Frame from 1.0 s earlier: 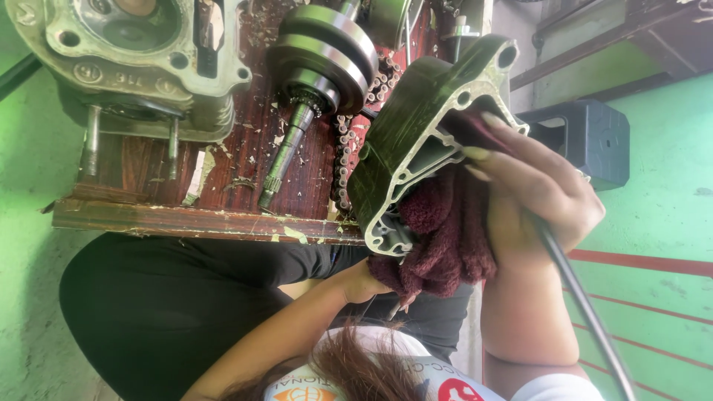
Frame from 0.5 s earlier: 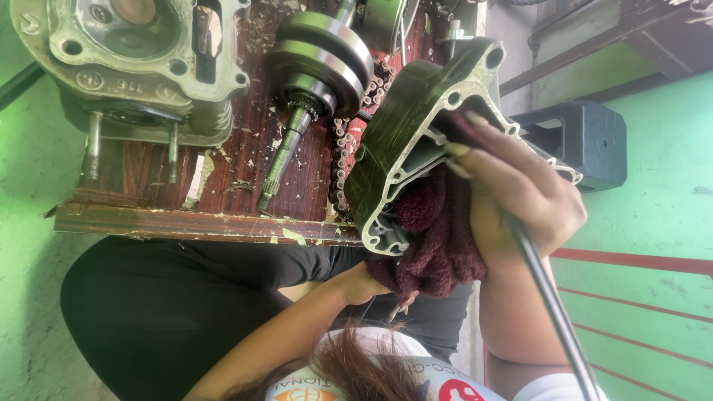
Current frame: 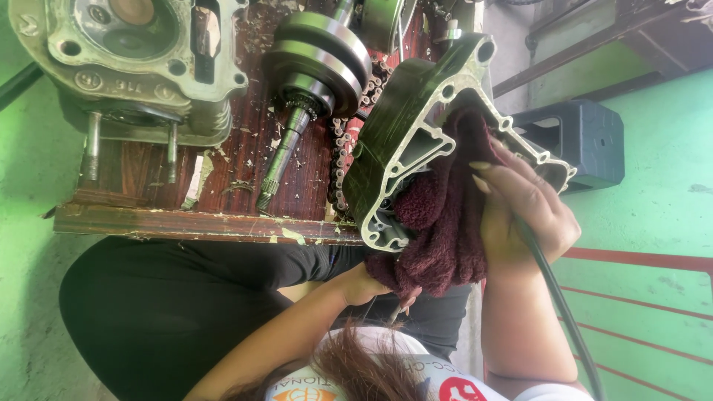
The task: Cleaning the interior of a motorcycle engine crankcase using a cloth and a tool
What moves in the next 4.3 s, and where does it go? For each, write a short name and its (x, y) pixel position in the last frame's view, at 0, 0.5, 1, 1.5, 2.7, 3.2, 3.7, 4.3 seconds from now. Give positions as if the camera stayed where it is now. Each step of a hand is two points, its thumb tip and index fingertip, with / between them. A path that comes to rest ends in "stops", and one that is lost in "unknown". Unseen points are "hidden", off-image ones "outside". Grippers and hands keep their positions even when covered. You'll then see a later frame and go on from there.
maroon cloth: (441, 223) (445, 225) (442, 221) (429, 242) (521, 241) (542, 207) (533, 220) (446, 238)
long metal rod tool: (560, 303) (556, 316) (545, 307) (558, 314) hidden hidden hidden (629, 266)
left hand: (409, 291)/(415, 289) (406, 283)/(416, 300) (411, 289)/(411, 305) (409, 295)/(412, 293) stops
right hand: (485, 163)/(485, 172) (491, 181)/(487, 194) (478, 170)/(480, 175) (458, 229)/(456, 234) (677, 234)/(655, 245) outside/(677, 162) (694, 179)/(676, 210) (521, 192)/(483, 226)

